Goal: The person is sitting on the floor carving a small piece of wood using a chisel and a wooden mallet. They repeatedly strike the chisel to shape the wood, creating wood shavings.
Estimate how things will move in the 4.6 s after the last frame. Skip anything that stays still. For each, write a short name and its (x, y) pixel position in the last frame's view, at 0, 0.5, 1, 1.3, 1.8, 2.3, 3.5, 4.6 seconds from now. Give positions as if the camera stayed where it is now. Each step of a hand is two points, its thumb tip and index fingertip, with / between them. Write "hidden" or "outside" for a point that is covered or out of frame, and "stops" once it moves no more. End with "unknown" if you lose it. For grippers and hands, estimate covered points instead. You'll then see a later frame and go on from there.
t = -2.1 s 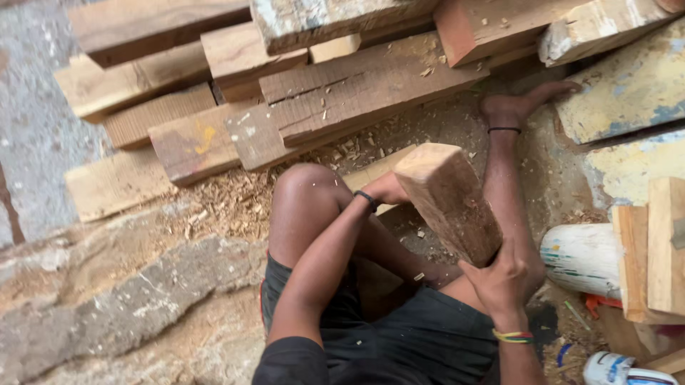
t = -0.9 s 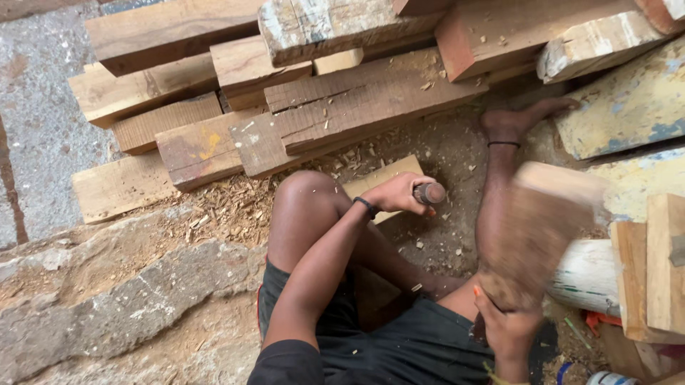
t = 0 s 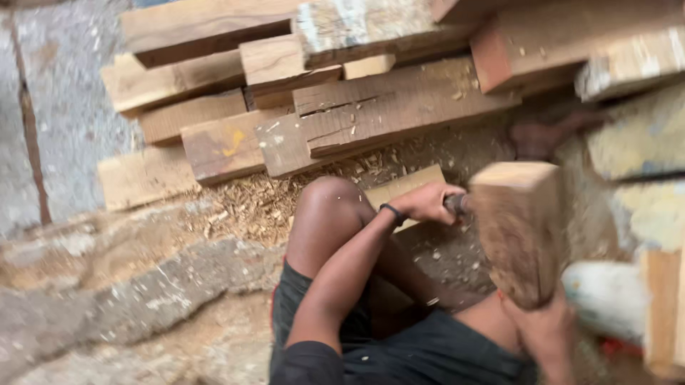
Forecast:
chisel with round wooden handle: (456, 203) (443, 183) (437, 193) (429, 193) (412, 146) (453, 178) (443, 172) (438, 196)
wooden mallet: (519, 237) (663, 353) (496, 220) (481, 271) (558, 309) (556, 314) (557, 311) (637, 338)
left hand: (453, 223)/(462, 209) (447, 206)/(452, 188) (437, 212)/(449, 188) (437, 211)/(436, 198) (438, 156)/(428, 154) (461, 201)/(458, 183) (452, 195)/(453, 169) (440, 215)/(447, 185)
right hand: (499, 282)/(538, 262) (511, 109)/(573, 118) (472, 268)/(513, 255) (483, 319)/(518, 303) (515, 340)/(510, 340) (522, 345)/(513, 350) (519, 337)/(509, 349) (562, 322)/(606, 317)

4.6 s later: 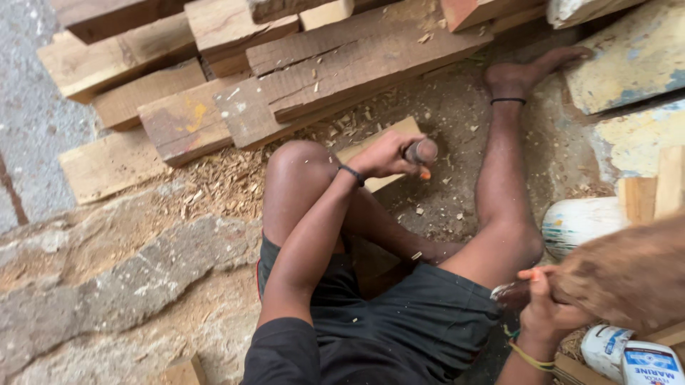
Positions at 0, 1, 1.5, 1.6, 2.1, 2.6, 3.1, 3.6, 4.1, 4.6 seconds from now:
chisel with round wooden handle: (418, 153) (427, 141) (426, 95) (432, 121) (439, 128) (434, 133) (431, 139) (433, 111) (442, 127) (444, 130)
wooden mallet: (615, 280) (529, 253) (538, 242) (546, 257) (630, 278) (541, 170) (620, 220) (619, 259) (637, 303) (606, 238)
left hand: (421, 172)/(427, 141) (426, 160)/(430, 126) (440, 116)/(433, 103) (446, 141)/(445, 115) (440, 148)/(446, 124) (430, 154)/(437, 137) (431, 161)/(446, 139) (446, 131)/(445, 106) (447, 148)/(445, 126) (451, 152)/(447, 127)
right hand: (541, 270)/(586, 263) (491, 290)/(510, 288) (510, 268)/(534, 267) (520, 132)/(572, 130) (509, 51)/(587, 48) (487, 190)/(530, 175) (533, 247)/(549, 239) (554, 265)/(555, 266) (564, 158)/(632, 162) (504, 87)/(565, 74)

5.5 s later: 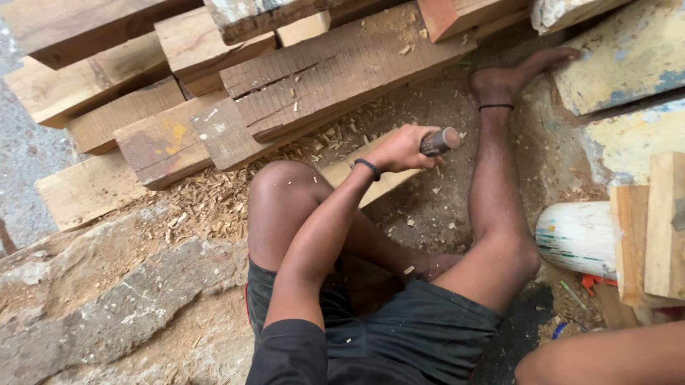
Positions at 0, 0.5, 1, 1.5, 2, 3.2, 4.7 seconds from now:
chisel with round wooden handle: (438, 142) (438, 147) (432, 144) (425, 145) (438, 164) (429, 151) (418, 132)
wooden mallet: (572, 214) (551, 188) (532, 180) (516, 173) (629, 294) (609, 202) (570, 238)
left hand: (438, 166)/(436, 148) (438, 168)/(437, 150) (434, 166)/(433, 149) (432, 163)/(428, 146) (437, 183)/(445, 163) (430, 172)/(438, 151) (433, 150)/(427, 132)
right hand: (495, 58)/(576, 55) (492, 244)/(516, 239) (496, 66)/(578, 49) (480, 225)/(513, 213) (502, 56)/(573, 60) (520, 234)/(540, 233) (502, 271)/(518, 267)

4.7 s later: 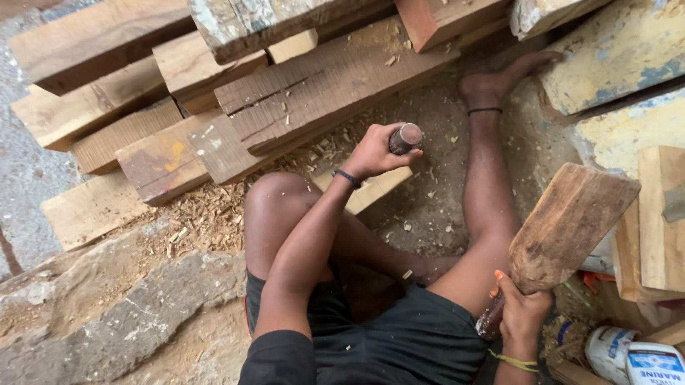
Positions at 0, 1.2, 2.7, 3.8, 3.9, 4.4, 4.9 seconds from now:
chisel with round wooden handle: (404, 139) (417, 146) (425, 158) (419, 163) (424, 159) (414, 155) (414, 157)
wooden mallet: (562, 235) hidden (525, 200) (507, 190) (572, 207) (526, 192) (487, 178)
left hand: (419, 156)/(413, 139) (427, 163)/(423, 147) (427, 178)/(424, 162) (422, 175)/(424, 156) (423, 177)/(427, 159) (418, 176)/(417, 159) (421, 174)/(423, 155)
right hand: (498, 272)/(514, 268) (480, 77)/(553, 57) (480, 254)/(510, 246) (469, 233)/(495, 228) (490, 252)/(501, 256) (479, 60)/(554, 55) (468, 234)/(493, 222)

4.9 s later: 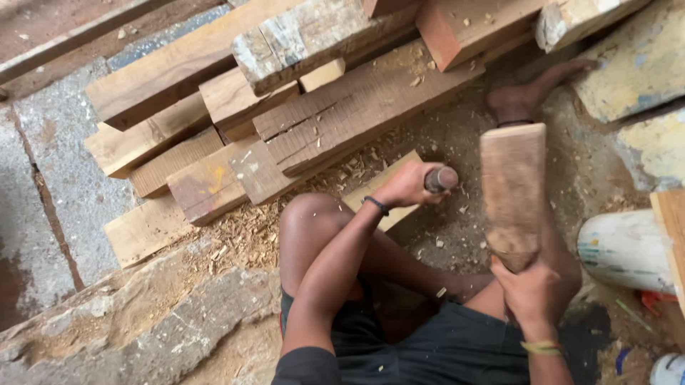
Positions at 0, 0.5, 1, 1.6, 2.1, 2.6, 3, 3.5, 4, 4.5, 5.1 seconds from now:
chisel with round wooden handle: (439, 180) (450, 191) (438, 174) (412, 181) (422, 163) (432, 169) (429, 173) (423, 167) (429, 176) (418, 154) (432, 170)
wooden mallet: (513, 203) (619, 285) (547, 244) (468, 200) (647, 305) (657, 345) (636, 300) (612, 251) (622, 249) hidden hidden
left hand: (446, 196)/(448, 178) (444, 202)/(451, 182) (441, 195)/(446, 172) (433, 197)/(439, 175) (435, 186)/(435, 169) (440, 189)/(440, 167) (440, 195)/(443, 175) (431, 190)/(439, 169) (434, 198)/(441, 180) (434, 182)/(440, 162) (436, 194)/(442, 169)
right hand: (492, 259)/(519, 248) (509, 107)/(575, 98) (502, 82)/(580, 81) (491, 251)/(532, 221) (577, 296)/(586, 298) (525, 97)/(577, 99) (506, 71)/(582, 76) (498, 179)/(557, 165) (528, 279)/(554, 278) (513, 89)/(580, 83) (505, 85)/(582, 76)

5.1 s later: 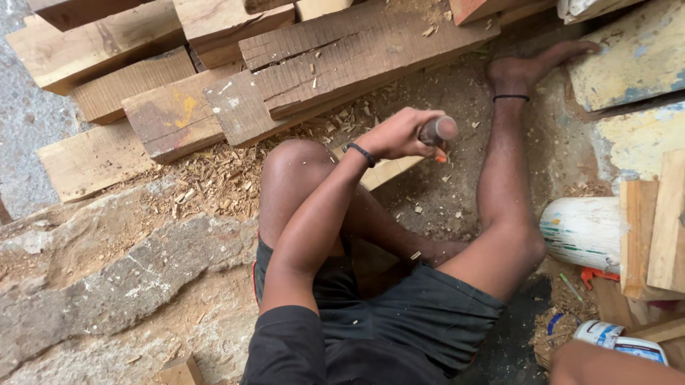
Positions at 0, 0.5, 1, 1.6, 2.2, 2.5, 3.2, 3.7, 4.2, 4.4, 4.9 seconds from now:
chisel with round wooden handle: (436, 132) (423, 121) (435, 135) (408, 140) (428, 129) (426, 116) (437, 128) (445, 136) (449, 140) (448, 130) (455, 137)
wooden mallet: hidden (482, 157) (619, 277) (461, 153) (590, 248) (596, 250) (575, 205) (559, 170) (556, 180) (554, 185) (551, 194)
left hand: (437, 157)/(446, 131) (438, 151)/(444, 124) (435, 161)/(440, 139) (426, 159)/(438, 138) (443, 148)/(437, 130) (443, 141)/(436, 122) (451, 149)/(446, 129) (450, 155)/(447, 135) (453, 162)/(448, 141) stops
right hand: (510, 48)/(590, 46) (480, 200)/(523, 193) (538, 229)/(545, 227) (475, 214)/(504, 208) (512, 278)/(519, 281) (517, 282)/(526, 286) (573, 213)/(598, 211) (488, 227)/(502, 229) (527, 56)/(601, 68) (509, 44)/(587, 48) (484, 237)/(504, 243)

